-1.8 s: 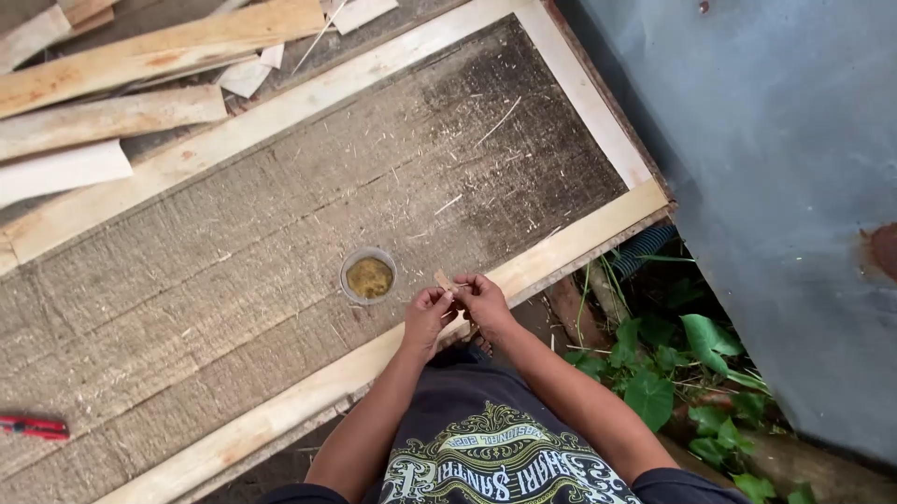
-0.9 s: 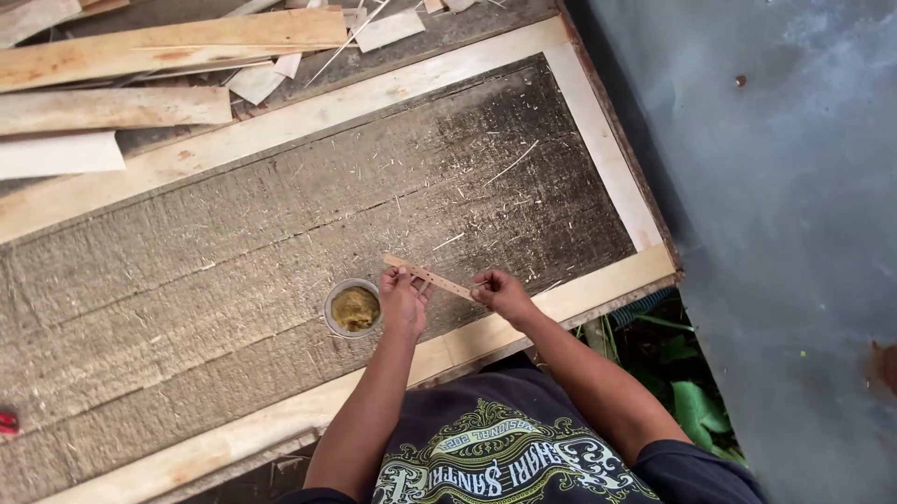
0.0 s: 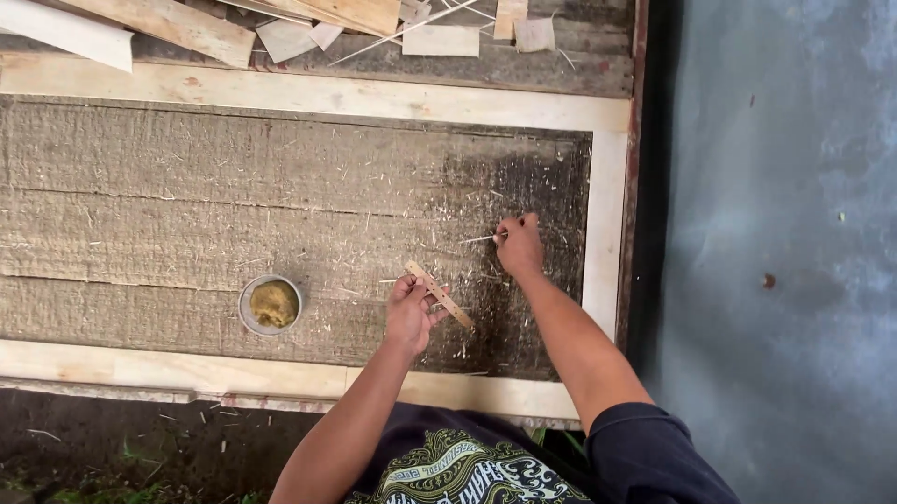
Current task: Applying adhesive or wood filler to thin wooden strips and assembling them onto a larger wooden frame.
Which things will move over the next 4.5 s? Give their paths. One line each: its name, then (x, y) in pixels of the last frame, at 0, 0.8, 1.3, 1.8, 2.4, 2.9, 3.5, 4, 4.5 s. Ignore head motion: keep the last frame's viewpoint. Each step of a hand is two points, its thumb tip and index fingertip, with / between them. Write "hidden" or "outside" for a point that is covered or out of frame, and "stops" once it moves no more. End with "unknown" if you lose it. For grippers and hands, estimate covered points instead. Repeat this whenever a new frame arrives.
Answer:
perforated brown tape strip: (439, 294) (445, 221) (376, 312) (283, 316) (277, 305) (286, 303) (333, 356) (357, 385) (359, 379)
thin curved wood sliver: (493, 237) outside outside outside hidden hidden hidden hidden hidden
left hand: (421, 279)/(421, 279) (426, 214)/(429, 214) (355, 309)/(354, 313) (266, 320)/(264, 316) (294, 349)/(277, 304) (295, 343)/(286, 301) (292, 357)/(269, 316) (350, 420)/(326, 387) (367, 419)/(338, 386)
right hand: (501, 234)/(503, 236) (495, 54)/(504, 42) (398, 316)/(404, 320) (313, 327)/(317, 327) (306, 313)/(319, 308) (303, 315)/(317, 316) (358, 370)/(366, 369) (382, 380)/(389, 378) (382, 371)/(391, 368)

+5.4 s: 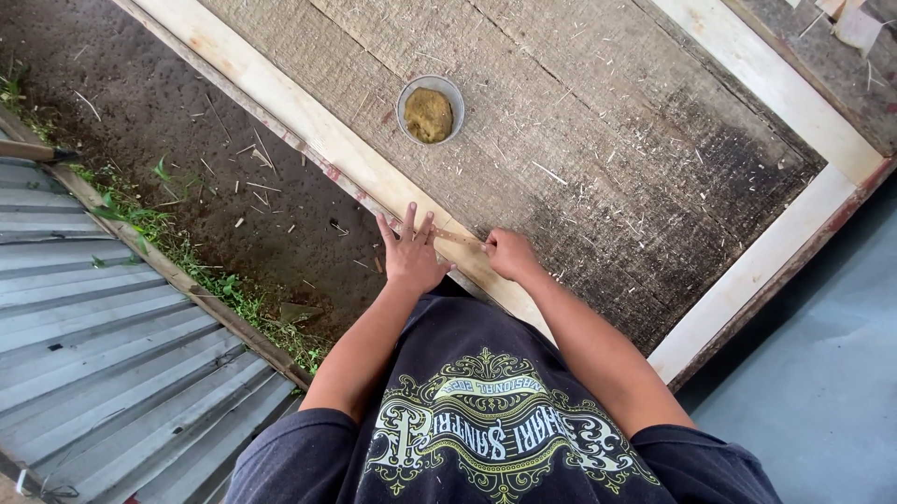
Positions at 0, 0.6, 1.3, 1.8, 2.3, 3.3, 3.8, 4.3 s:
perforated brown tape strip: (460, 239) (465, 239) (468, 238) (464, 266) (462, 273) (468, 199) (467, 202) (474, 208)
left hand: (453, 264)/(432, 226) (468, 282)/(447, 233) (464, 285)/(447, 237) (455, 267)/(449, 235) (451, 260)/(451, 237) (438, 235)/(410, 194) (434, 234)/(411, 194) (424, 238)/(445, 207)
right hand: (483, 249)/(487, 251) (482, 248)/(487, 250) (485, 240)/(491, 244) (475, 266)/(477, 264) (461, 292)/(462, 283) (452, 241)/(475, 219) (450, 240)/(473, 220) (468, 242)/(480, 225)

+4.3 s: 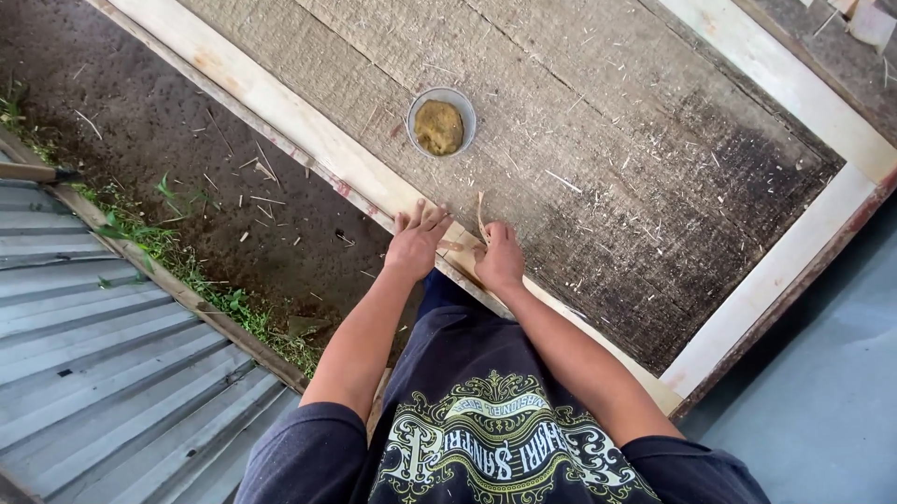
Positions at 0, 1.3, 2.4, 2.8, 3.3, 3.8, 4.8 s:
perforated brown tape strip: (481, 216) (474, 209) (441, 167) (444, 130) (441, 117) (442, 110) (467, 169)
left hand: (431, 248)/(451, 216) (441, 246)/(448, 218) (431, 144)/(430, 141) (436, 107)/(437, 102) (419, 62)/(414, 32) (446, 106)/(422, 53) (429, 100)/(410, 65)
right hand: (476, 250)/(488, 233) (460, 244)/(483, 228) (441, 186)/(450, 185) (443, 160)/(457, 162) (447, 142)/(464, 148) (448, 135)/(468, 143) (478, 197)/(481, 196)

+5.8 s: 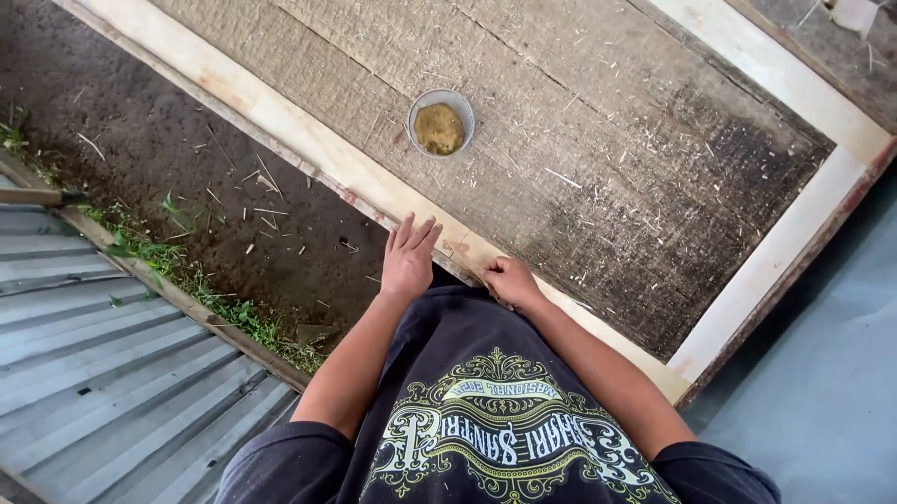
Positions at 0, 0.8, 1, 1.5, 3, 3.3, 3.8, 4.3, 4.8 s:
perforated brown tape strip: (471, 266) (464, 255) (465, 258) (467, 263) (500, 234) (487, 221) (493, 216) (459, 152) (451, 147)
left hand: (430, 257)/(440, 227) (418, 244)/(441, 219) (433, 269)/(456, 242) (450, 284)/(463, 246) (459, 249)/(458, 200) (460, 243)/(458, 198) (452, 234)/(457, 197) (442, 155)/(441, 147) (448, 126)/(444, 117)
right hand: (482, 274)/(483, 277) (473, 271)/(476, 273) (474, 272)/(478, 275) (473, 273)/(475, 275) (478, 257)/(505, 243) (461, 245)/(492, 233) (465, 243)/(493, 229) (454, 176)/(458, 163) (446, 174)/(459, 138)

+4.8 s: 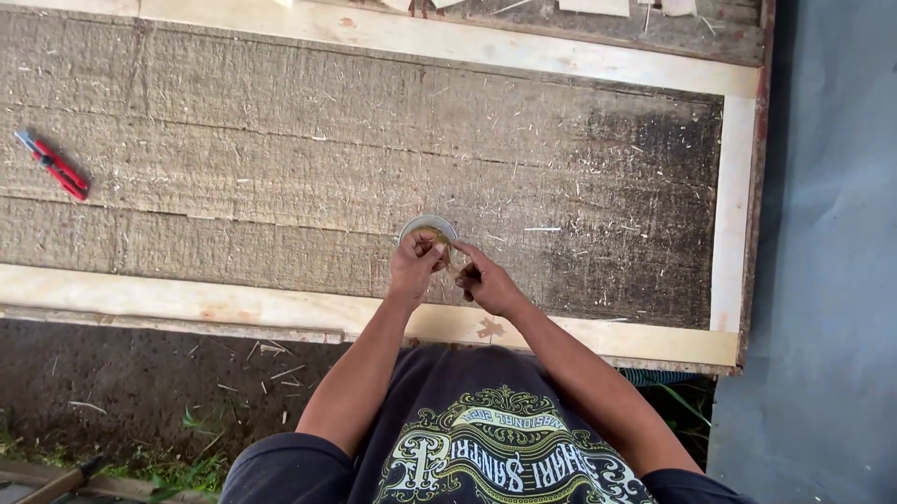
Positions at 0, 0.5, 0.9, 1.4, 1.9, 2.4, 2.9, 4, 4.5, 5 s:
perforated brown tape strip: (451, 258) (443, 241) (439, 240) (443, 238) (440, 241) (474, 262) (641, 291) (722, 348) (724, 354) (725, 355)
small plastic cup with yellow-brown contents: (429, 238) (429, 238) (429, 238) (429, 238) (429, 238) (429, 244) (540, 244) (570, 249) stops
left hand: (440, 244)/(432, 237) (422, 227)/(414, 216) (398, 214)/(379, 206) (450, 236)/(402, 209) (446, 244)/(401, 213) (433, 235)/(403, 229) (524, 232)/(499, 241) (729, 350)/(742, 335) (721, 367)/(749, 343) (707, 370)/(739, 342)
right hand: (459, 281)/(454, 248) (459, 255)/(473, 237) (463, 255)/(461, 257) (457, 250)/(467, 248) (456, 253)/(463, 250) (496, 277)/(496, 274) (637, 315)/(632, 313) (718, 359)/(712, 363) stops

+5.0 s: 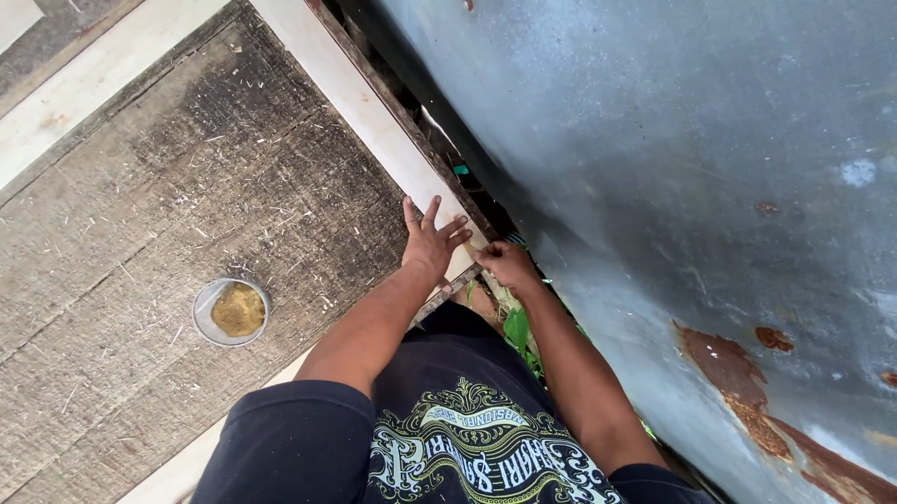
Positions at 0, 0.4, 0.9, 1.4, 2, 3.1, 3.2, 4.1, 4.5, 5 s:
perforated brown tape strip: (471, 251) (476, 249) (496, 230) (475, 196) (474, 195) (221, 321) (223, 315) (212, 295) (224, 290) (240, 298)
left hand: (450, 290)/(467, 232) (445, 288)/(463, 231) (449, 289)/(462, 239) (454, 298)/(449, 253) (406, 304)/(394, 270) (191, 321)/(193, 321) (177, 317)/(177, 317) (188, 301)/(127, 288) (220, 292)/(159, 278) (224, 288)/(167, 274)
right hand: (478, 251)/(480, 261) (481, 252)/(481, 263) (479, 244)/(501, 233) (444, 214)/(481, 204) (456, 206)/(479, 201) (242, 321)/(245, 291) (252, 312)/(265, 280) (245, 301)/(252, 313) (250, 299)/(261, 302) (258, 304)/(266, 310)

